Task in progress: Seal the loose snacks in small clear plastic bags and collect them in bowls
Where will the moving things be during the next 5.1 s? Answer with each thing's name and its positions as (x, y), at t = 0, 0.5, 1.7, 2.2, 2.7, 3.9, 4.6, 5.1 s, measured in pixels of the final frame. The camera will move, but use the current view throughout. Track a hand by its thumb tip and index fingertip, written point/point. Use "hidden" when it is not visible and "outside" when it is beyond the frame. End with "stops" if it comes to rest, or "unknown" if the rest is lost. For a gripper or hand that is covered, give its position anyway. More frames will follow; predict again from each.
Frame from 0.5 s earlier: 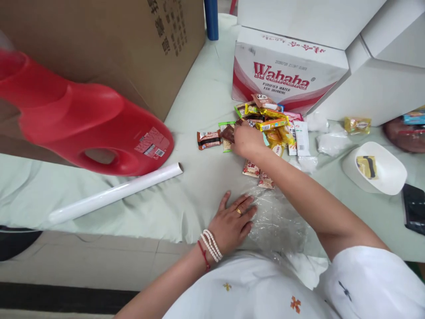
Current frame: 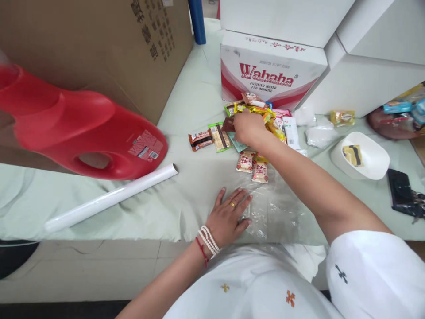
clear plastic wrap sheet: (274, 211) (274, 211) (271, 214) (280, 218) (275, 218) (275, 201) (270, 204) (270, 204)
dark brown snack packets: (229, 125) (270, 197) (273, 198) (268, 198) (271, 209) (279, 209) (275, 205) (273, 205)
left hand: (249, 219)/(252, 197) (248, 220)/(252, 198) (254, 226)/(243, 231) (251, 225)/(258, 211) (244, 220)/(248, 198) (250, 203)/(257, 192) (248, 213)/(256, 212) (256, 208)/(254, 211)
right hand: (237, 132)/(238, 124) (280, 207)/(269, 191) (278, 207)/(274, 192) (277, 208)/(271, 192) (279, 217)/(271, 200) (275, 179)/(275, 160) (285, 219)/(264, 209) (282, 219)/(265, 214)

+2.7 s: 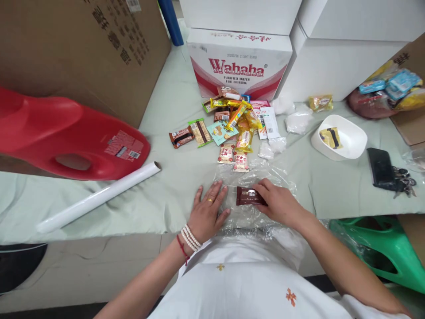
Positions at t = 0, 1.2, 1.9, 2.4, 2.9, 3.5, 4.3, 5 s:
clear plastic wrap sheet: (256, 204) (253, 187) (250, 192) (249, 191) (261, 190) (242, 183) (365, 134) (342, 135)
dark brown snack packets: (250, 196) (254, 194) (251, 191) (248, 190) (260, 190) (242, 184) (365, 134) (342, 135)
left hand: (226, 209)/(228, 188) (226, 191)/(233, 180) (226, 201)/(235, 199) (234, 195)/(233, 199) (251, 189)/(252, 184) (244, 186)/(238, 188) (205, 199)/(205, 197) (206, 208)/(207, 207)
right hand: (259, 203)/(252, 188) (255, 168)/(254, 149) (266, 205)/(245, 197) (262, 204)/(245, 201) (275, 189)/(278, 177) (245, 207)/(241, 183) (376, 110)/(367, 118) (283, 153)/(278, 151)

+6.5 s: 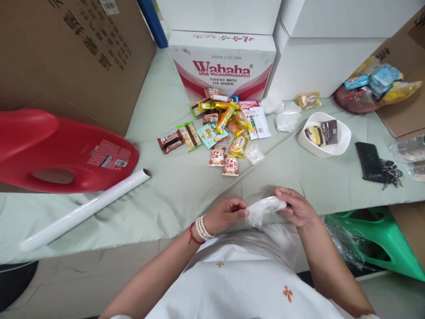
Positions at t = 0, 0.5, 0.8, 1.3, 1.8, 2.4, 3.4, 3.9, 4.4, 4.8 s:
clear plastic wrap sheet: (264, 208) (253, 191) (242, 198) (246, 201) (249, 208) (250, 186) (256, 192) (253, 195) (253, 183) (255, 201)
left hand: (252, 212)/(244, 216) (251, 210)/(244, 217) (238, 193)/(234, 202) (235, 195)/(231, 201) (238, 220)/(237, 198) (231, 189)/(233, 200) (247, 197)/(245, 201) (249, 208)/(253, 213) (252, 183)/(241, 176) (247, 183)/(247, 189)
right hand: (275, 190)/(280, 200) (251, 195)/(254, 200) (249, 198)/(254, 203) (255, 195)/(257, 192) (266, 188)/(267, 192) (258, 198)/(259, 201) (269, 198)/(267, 199) (252, 195)/(253, 196) (251, 205)/(253, 209) (277, 180)/(273, 181)

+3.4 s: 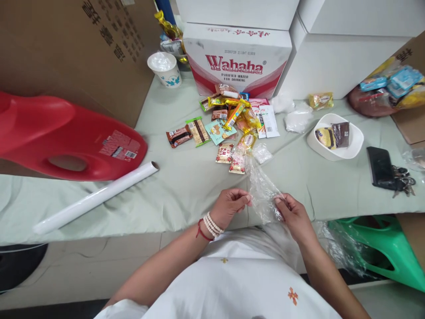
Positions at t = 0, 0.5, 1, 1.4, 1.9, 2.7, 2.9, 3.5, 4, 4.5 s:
clear plastic wrap sheet: (263, 191) (260, 194) (261, 182) (261, 200) (255, 204) (236, 198) (240, 197) (240, 204) (246, 208) (248, 196)
left hand: (254, 195)/(251, 199) (255, 207)/(258, 212) (259, 183)/(247, 174) (253, 182)/(254, 188) (246, 192)/(245, 197) (211, 188)/(206, 184) (235, 193)/(237, 191) (247, 187)/(241, 191) (245, 193)/(242, 197) (259, 209)/(247, 194)
right hand: (276, 199)/(273, 199) (259, 194)/(259, 196) (257, 204)/(258, 209) (285, 181)/(281, 181) (260, 168)/(258, 174) (257, 176)/(258, 178) (254, 179)/(256, 181) (246, 204)/(237, 204) (256, 193)/(251, 194) (258, 189)/(259, 194)

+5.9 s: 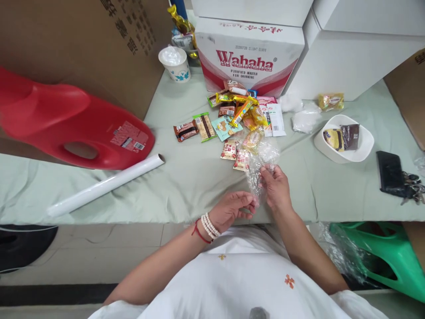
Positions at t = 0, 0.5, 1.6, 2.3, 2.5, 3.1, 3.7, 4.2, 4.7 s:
clear plastic wrap sheet: (261, 173) (261, 173) (268, 181) (271, 187) (275, 186) (241, 193) (242, 194) (240, 186) (240, 186)
red and cream snack packet: (242, 160) (242, 160) (242, 160) (242, 160) (242, 160) (242, 160) (242, 160) (242, 160) (253, 156)
yellow wrapped cake: (252, 140) (252, 140) (252, 140) (252, 140) (252, 140) (252, 140) (252, 140) (254, 128) (256, 120)
left hand: (256, 198)/(257, 203) (257, 206)/(255, 205) (255, 195)/(248, 198) (259, 169)/(254, 180) (266, 176)/(266, 181) (203, 184)/(192, 171) (201, 153)/(195, 152) (224, 197)/(230, 183) (207, 209)/(215, 192)
right hand: (261, 167)/(264, 170) (263, 167)/(266, 170) (286, 187)/(285, 189) (305, 199)/(302, 203) (302, 194)/(306, 176) (273, 166)/(272, 174) (284, 182)/(284, 190) (257, 151)/(248, 150) (259, 160)/(251, 154)

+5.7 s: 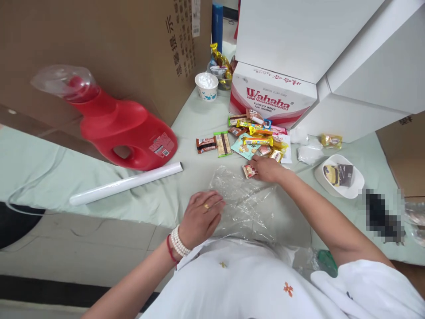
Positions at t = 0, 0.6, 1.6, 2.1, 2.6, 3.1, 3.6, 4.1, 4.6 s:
red and cream snack packet: (250, 169) (274, 192) (251, 195) stops
red and cream snack packet: (248, 170) (272, 192) (248, 190) (248, 190) (248, 190) (248, 190) (248, 190) (247, 191) (247, 195)
light blue snack packet: (244, 146) (244, 146) (245, 148) (247, 153) (250, 158) stops
long orange and yellow snack bar: (258, 140) (258, 140) (258, 140) (258, 140) (258, 140) (258, 140) (254, 156) (271, 156) (271, 156)
left hand: (218, 210)/(228, 203) (238, 200)/(241, 184) (221, 199)/(226, 187) (221, 198)/(225, 186) (220, 198)/(225, 187) (220, 197)/(225, 187) (218, 196)/(226, 189) (228, 200)/(232, 186) (215, 218)/(231, 202)
right hand: (254, 175)/(251, 167) (274, 202)/(271, 194) (257, 153)/(255, 156) (240, 141)/(238, 139) unknown

